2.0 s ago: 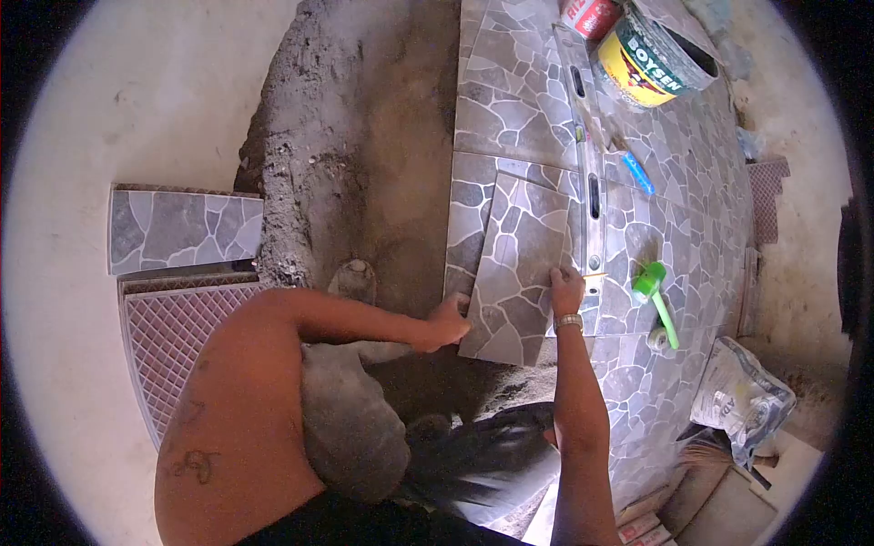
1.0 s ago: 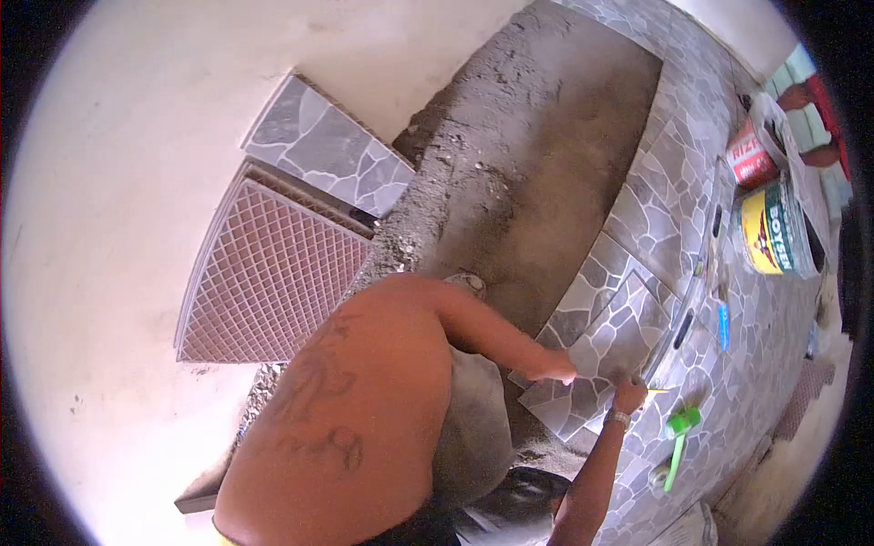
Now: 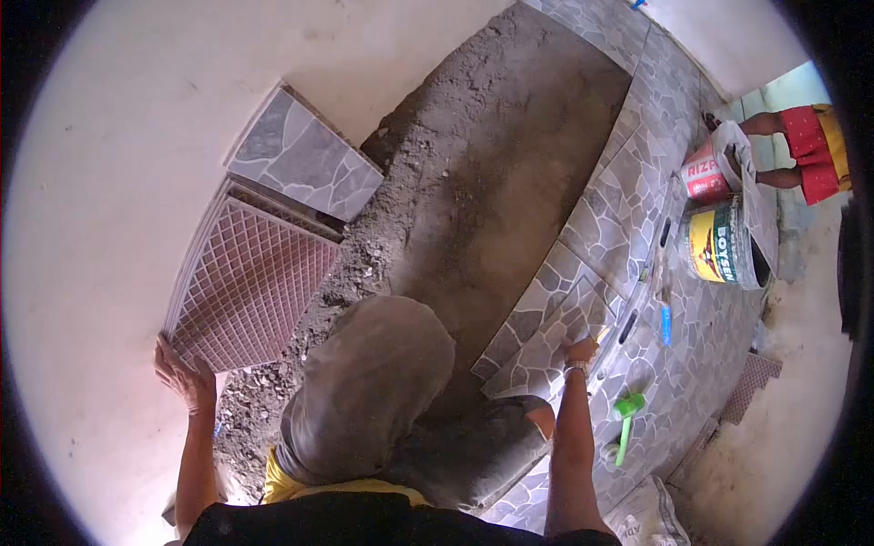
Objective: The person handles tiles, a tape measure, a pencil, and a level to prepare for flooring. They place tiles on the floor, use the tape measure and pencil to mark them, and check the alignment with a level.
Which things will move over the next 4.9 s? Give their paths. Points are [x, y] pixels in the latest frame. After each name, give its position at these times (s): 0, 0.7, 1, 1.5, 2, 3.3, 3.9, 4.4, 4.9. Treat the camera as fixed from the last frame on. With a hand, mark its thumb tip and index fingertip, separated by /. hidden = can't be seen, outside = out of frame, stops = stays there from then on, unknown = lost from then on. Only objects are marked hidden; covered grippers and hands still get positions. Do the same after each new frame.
narrow gray stone-pattern tile: [306, 156] [306, 156] [306, 156] [327, 170] [358, 129] [455, 43] [459, 37] [464, 47] [490, 107]
yellow pencil: [601, 334] [589, 338] [589, 340] [591, 346] [589, 346] [591, 354] [592, 353] [589, 352] [599, 368]
left hand: [192, 355]/[160, 335] [185, 363]/[162, 340] [249, 189]/[233, 133] [296, 150]/[277, 106] [367, 88]/[358, 64] [436, 10]/outside outside outside [509, 343]/[524, 333]
right hand: [562, 340]/[587, 340] [562, 337]/[573, 339] [560, 343]/[570, 342] [563, 348]/[584, 344] [557, 355]/[580, 344] [557, 358]/[586, 348] [560, 357]/[589, 346] [559, 357]/[588, 346] [566, 364]/[579, 363]

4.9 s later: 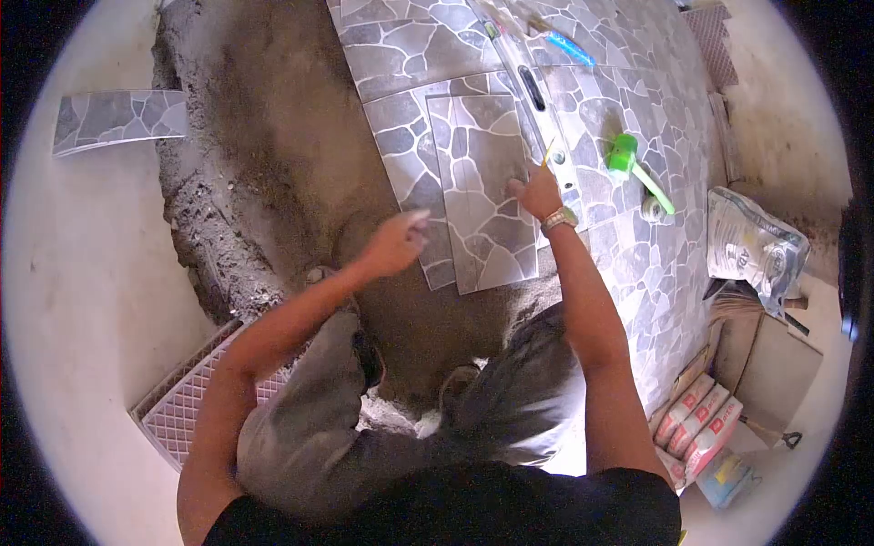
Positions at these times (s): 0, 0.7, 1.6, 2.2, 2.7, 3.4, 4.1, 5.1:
tape measure with green blade: [653, 207] [653, 207] [640, 236] [377, 261] [384, 232] [439, 85] [433, 79] [489, 177]
yellow pencil: [548, 154] [602, 165] [669, 236] [365, 222] [369, 194] [427, 61] [419, 61] [479, 144]
left hand: [421, 239]/[427, 214] [449, 226]/[448, 213] [368, 264]/[371, 241] [378, 237]/[384, 234] [312, 240]/[318, 239] [169, 216]/[176, 216] [169, 213]/[172, 213] [224, 288]/[232, 288]
right hand: [510, 186]/[524, 170] [576, 173]/[579, 177] [627, 233]/[630, 233] [373, 289]/[354, 227] [391, 243]/[367, 211] [442, 96]/[430, 84] [432, 91]/[423, 82] [498, 175]/[479, 155]

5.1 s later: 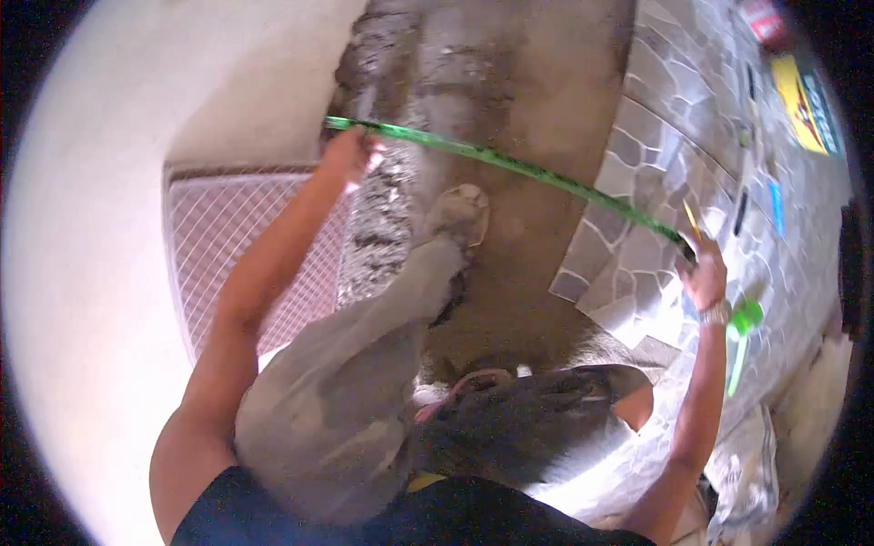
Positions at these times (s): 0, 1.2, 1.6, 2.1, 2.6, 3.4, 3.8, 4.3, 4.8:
tape measure with green blade: [690, 255] [637, 292] [623, 305] [609, 302] [605, 303] [558, 246] [625, 231] [622, 191] [568, 158]
yellow pencil: [692, 220] [643, 266] [628, 280] [614, 282] [612, 285] [751, 227] [746, 269] [699, 189] [696, 174]
silver spirit level: [747, 143] [747, 143] [747, 143] [747, 143] [747, 143] [747, 143] [748, 153] [755, 176] [755, 176]
left hand: [365, 129]/[371, 135] [316, 232]/[309, 221] [315, 173]/[323, 177] [315, 184]/[320, 182] [313, 181]/[318, 181] [595, 190]/[604, 201] [655, 227]/[645, 234] [654, 192]/[643, 199] [604, 150]/[597, 161]
right hand: [684, 256]/[685, 228] [631, 295]/[633, 271] [621, 314]/[623, 290] [610, 318]/[612, 295] [608, 320]/[610, 300] [704, 255]/[707, 240] [716, 265]/[730, 264] [689, 208]/[697, 185] [689, 193]/[695, 164]

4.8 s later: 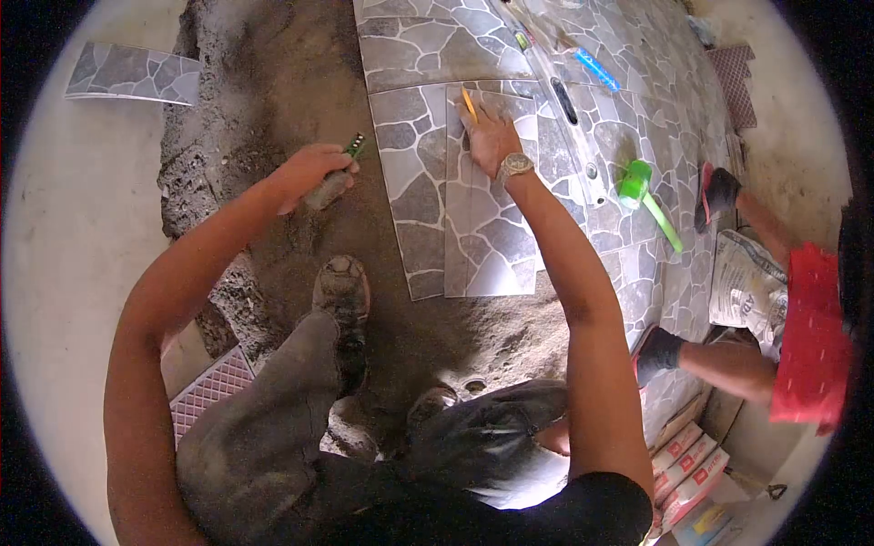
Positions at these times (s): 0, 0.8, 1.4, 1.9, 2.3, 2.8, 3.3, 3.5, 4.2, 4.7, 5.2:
tape measure with green blade: [326, 188] [330, 198] [322, 192] [397, 132] [389, 91] [413, 101] [418, 96] [418, 96] [410, 114] [451, 77] [456, 78]
yellow pencil: [470, 105] [474, 247] [472, 203] [478, 84] [564, 102] [571, 105] [575, 107] [577, 108] [399, 74] [445, 56] [444, 55]
left hand: [350, 158]/[354, 171] [347, 166]/[352, 177] [341, 159]/[347, 171] [417, 130]/[408, 128] [420, 93]/[405, 94] [435, 95]/[427, 93] [435, 91]/[429, 89] [435, 90]/[428, 87] [350, 96]/[354, 99] [196, 147]/[198, 151] [201, 148]/[201, 150]
right hand: [475, 125]/[463, 98] [486, 270]/[468, 242] [485, 227]/[463, 198] [464, 116]/[461, 107] [530, 101]/[528, 104] [536, 104]/[538, 99] [535, 102]/[542, 99] [535, 102]/[542, 101] [406, 124]/[402, 96] [462, 86]/[446, 70] [459, 87]/[446, 71]

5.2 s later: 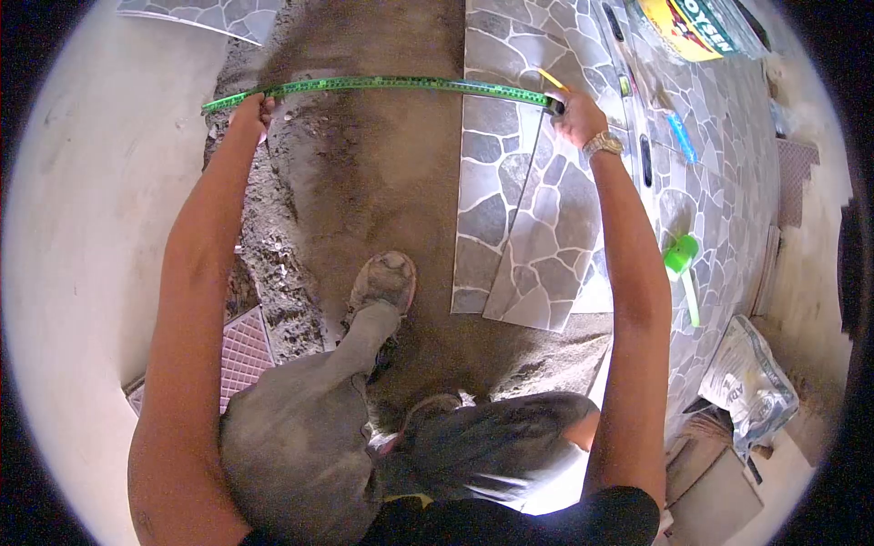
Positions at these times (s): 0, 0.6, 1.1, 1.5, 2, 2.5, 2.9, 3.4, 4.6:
tape measure with green blade: [556, 106] [554, 103] [552, 103] [501, 131] [500, 115] [495, 109] [499, 108] [505, 112] [511, 114]
yellow pencil: [552, 79] [548, 76] [548, 76] [539, 92] [671, 180] [655, 169] [656, 178] [654, 176] [660, 159]
left hand: [262, 94]/[262, 95] [263, 98]/[264, 100] [260, 96]/[261, 96] [439, 58]/[446, 61] [538, 122]/[525, 112] [527, 118]/[513, 104] [523, 114]/[523, 108] [526, 110]/[531, 109] [531, 112]/[536, 111]
right hand: [558, 118]/[549, 96] [555, 114]/[549, 95] [556, 115]/[547, 91] [493, 132]/[511, 100] [639, 165]/[639, 161] [618, 162]/[622, 157] [621, 161]/[624, 158] [624, 162]/[626, 158] [634, 143]/[645, 134]

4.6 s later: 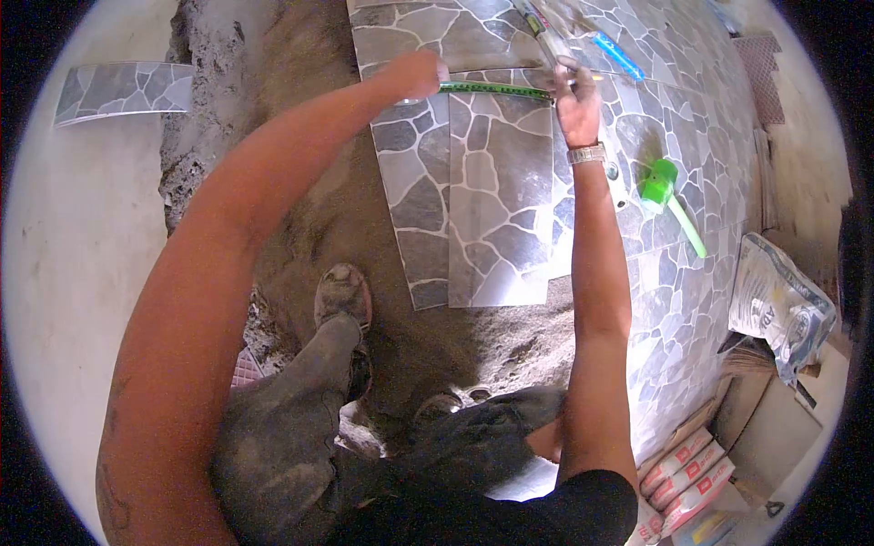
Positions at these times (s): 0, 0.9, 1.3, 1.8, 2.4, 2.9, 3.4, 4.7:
tape measure with green blade: [415, 93] [413, 94] [412, 95] [411, 95] [420, 136] [397, 155] [348, 147] [503, 285]
yellow pencil: [587, 79] [509, 62] [507, 64] [508, 66] [507, 74] [503, 75] hidden [504, 293]
left hand: [433, 83]/[441, 81] [432, 83]/[440, 78] [433, 84]/[441, 79] [432, 84]/[439, 77] [440, 139]/[444, 135] [421, 157]/[424, 152] [317, 136]/[317, 123] [248, 335]/[251, 337]
right hand: [550, 72]/[561, 59] [483, 70]/[486, 74] [481, 71]/[484, 78] [482, 73]/[485, 79] [481, 79]/[490, 78] [479, 77]/[484, 77] [348, 201]/[374, 161] [501, 302]/[494, 286]

